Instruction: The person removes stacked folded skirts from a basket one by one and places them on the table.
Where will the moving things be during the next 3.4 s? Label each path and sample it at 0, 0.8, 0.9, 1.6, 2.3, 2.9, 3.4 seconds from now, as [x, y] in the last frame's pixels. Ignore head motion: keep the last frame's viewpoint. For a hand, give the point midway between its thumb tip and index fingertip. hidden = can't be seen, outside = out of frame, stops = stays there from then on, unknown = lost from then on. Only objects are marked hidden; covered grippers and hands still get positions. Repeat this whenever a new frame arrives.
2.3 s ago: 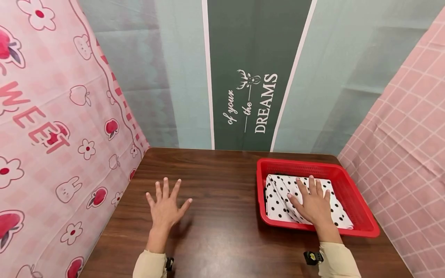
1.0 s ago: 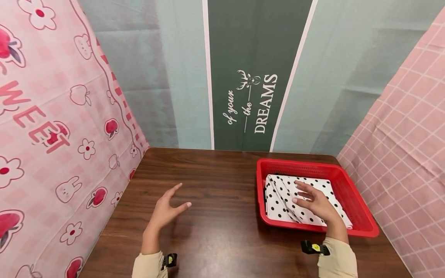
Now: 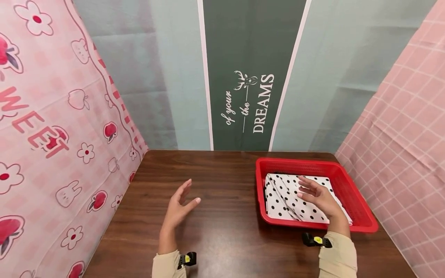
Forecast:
left hand: [198, 192] [228, 188] [234, 187] [260, 190] [279, 189] [291, 191] [292, 189]
right hand: [304, 187] [324, 183] [326, 182] [336, 180] [341, 185] [337, 181] [337, 184]

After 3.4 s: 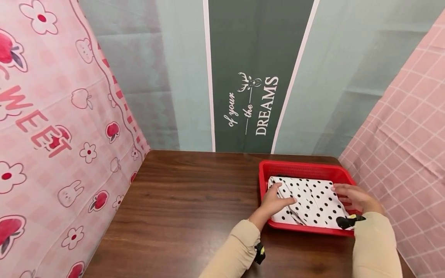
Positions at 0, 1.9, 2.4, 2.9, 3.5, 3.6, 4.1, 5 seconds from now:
left hand: [295, 193] [296, 204] [300, 209] [295, 200] [299, 202] [299, 201] [296, 197] [283, 186]

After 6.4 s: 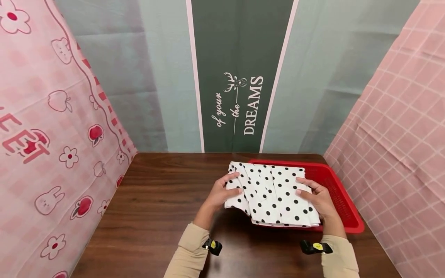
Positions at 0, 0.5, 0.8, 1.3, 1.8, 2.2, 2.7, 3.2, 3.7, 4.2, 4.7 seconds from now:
white skirt with black polka dots: [273, 194] [252, 189] [243, 188] [230, 184] [216, 179] [209, 176] [205, 175] [207, 179] stops
left hand: [245, 183] [226, 182] [217, 182] [205, 180] [193, 175] [188, 171] [186, 168] [187, 171] [184, 175] [179, 175] [181, 175]
right hand: [302, 185] [280, 180] [271, 178] [256, 173] [242, 169] [234, 166] [228, 167] [230, 172] [232, 176] [231, 172] [229, 171]

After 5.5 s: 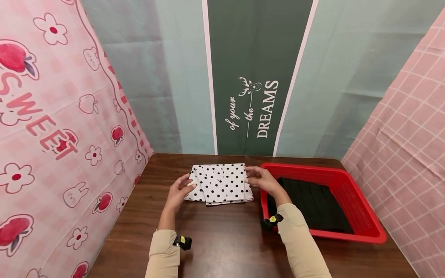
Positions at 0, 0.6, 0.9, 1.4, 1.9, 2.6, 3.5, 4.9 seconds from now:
left hand: [195, 181] [215, 182] [226, 183] [246, 184] [264, 188] [286, 194] [301, 197] [301, 205]
right hand: [250, 176] [269, 180] [278, 180] [297, 181] [312, 181] [325, 185] [342, 194] [337, 200]

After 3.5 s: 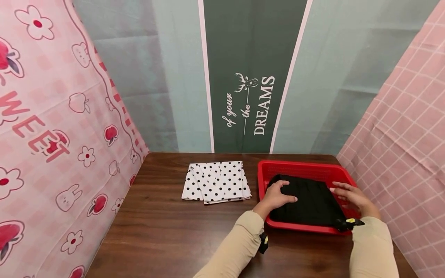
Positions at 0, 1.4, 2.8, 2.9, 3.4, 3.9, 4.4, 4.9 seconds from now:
folded black skirt: [305, 202] [306, 202] [307, 200] [307, 199] [310, 197] [312, 193] [309, 193] [305, 192]
left hand: [299, 193] [300, 201] [302, 201] [302, 201] [300, 195] [297, 189] [292, 184] [285, 182]

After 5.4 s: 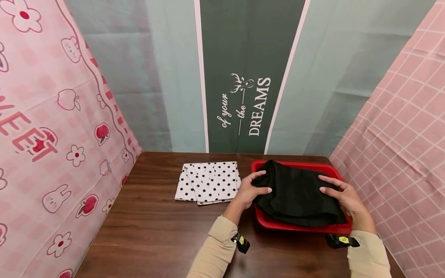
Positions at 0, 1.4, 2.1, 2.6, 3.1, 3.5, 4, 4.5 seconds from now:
folded black skirt: [297, 195] [254, 201] [239, 203] [227, 208] [215, 216] [209, 224] [208, 229] [206, 225]
left hand: [274, 182] [230, 193] [214, 199] [201, 205] [189, 214] [185, 221] stops
right hand: [327, 184] [286, 188] [269, 190] [255, 194] [240, 202] [233, 208] [233, 215] [231, 212]

